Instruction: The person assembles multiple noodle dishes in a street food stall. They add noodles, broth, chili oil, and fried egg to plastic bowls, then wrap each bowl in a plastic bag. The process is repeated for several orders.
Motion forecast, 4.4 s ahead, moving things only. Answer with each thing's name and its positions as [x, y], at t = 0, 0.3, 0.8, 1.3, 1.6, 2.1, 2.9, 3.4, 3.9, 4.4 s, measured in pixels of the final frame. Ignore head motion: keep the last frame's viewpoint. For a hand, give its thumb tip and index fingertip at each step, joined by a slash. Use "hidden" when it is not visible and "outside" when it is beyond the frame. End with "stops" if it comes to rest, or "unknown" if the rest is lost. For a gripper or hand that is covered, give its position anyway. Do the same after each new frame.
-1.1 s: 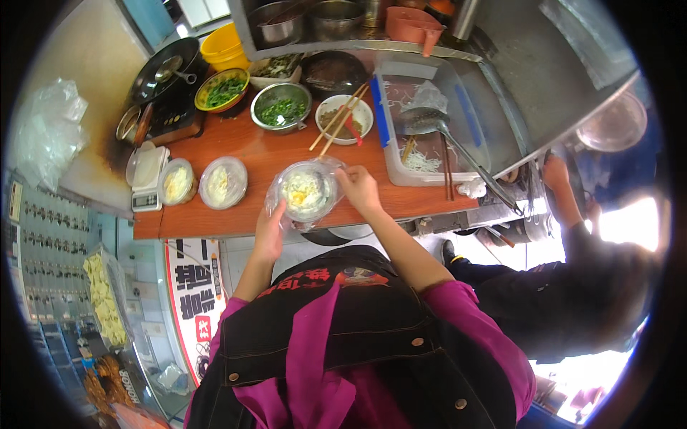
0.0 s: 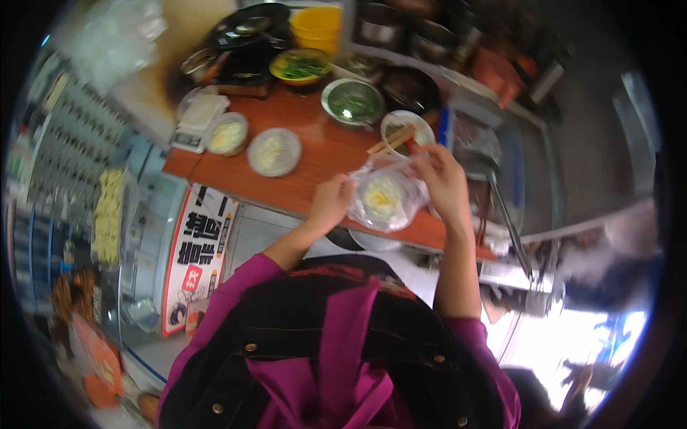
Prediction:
left hand: [353, 185]/[349, 187] [403, 173]/[407, 166] [404, 163]/[405, 163] [301, 243]/[303, 242] [265, 259]/[268, 256] [241, 274]/[247, 273] [269, 261]/[274, 261] [267, 257]/[271, 257] [274, 265]/[279, 263] [324, 248]/[335, 203]
right hand: [418, 161]/[418, 153] [417, 157]/[414, 150] [403, 161]/[404, 143] [395, 393]/[359, 406] outside/[286, 423] outside [493, 66]/[479, 26] unknown

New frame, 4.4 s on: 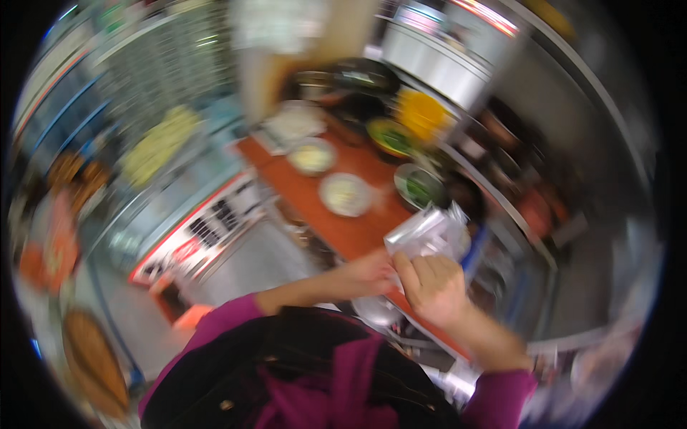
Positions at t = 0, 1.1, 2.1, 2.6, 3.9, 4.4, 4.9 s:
lidded plastic bowl of noodles with pale egg: [346, 195] [346, 195] [346, 195] [346, 195] [378, 180] [345, 211] [347, 212]
clear plastic bag: [427, 236] [282, 224] [299, 225] [279, 269] [348, 221] [352, 214] [351, 215]
left hand: [382, 281]/[400, 254] [258, 224]/[250, 220] [263, 248]/[253, 249] [268, 257]/[270, 258] [333, 207]/[337, 204] [321, 203]/[327, 204] [329, 220]/[332, 216]
right hand: [413, 263]/[406, 253] [302, 237]/[299, 235] [341, 207]/[328, 206] [289, 249]/[293, 251] [407, 201]/[397, 202] [362, 233]/[361, 239] [377, 217]/[376, 221]

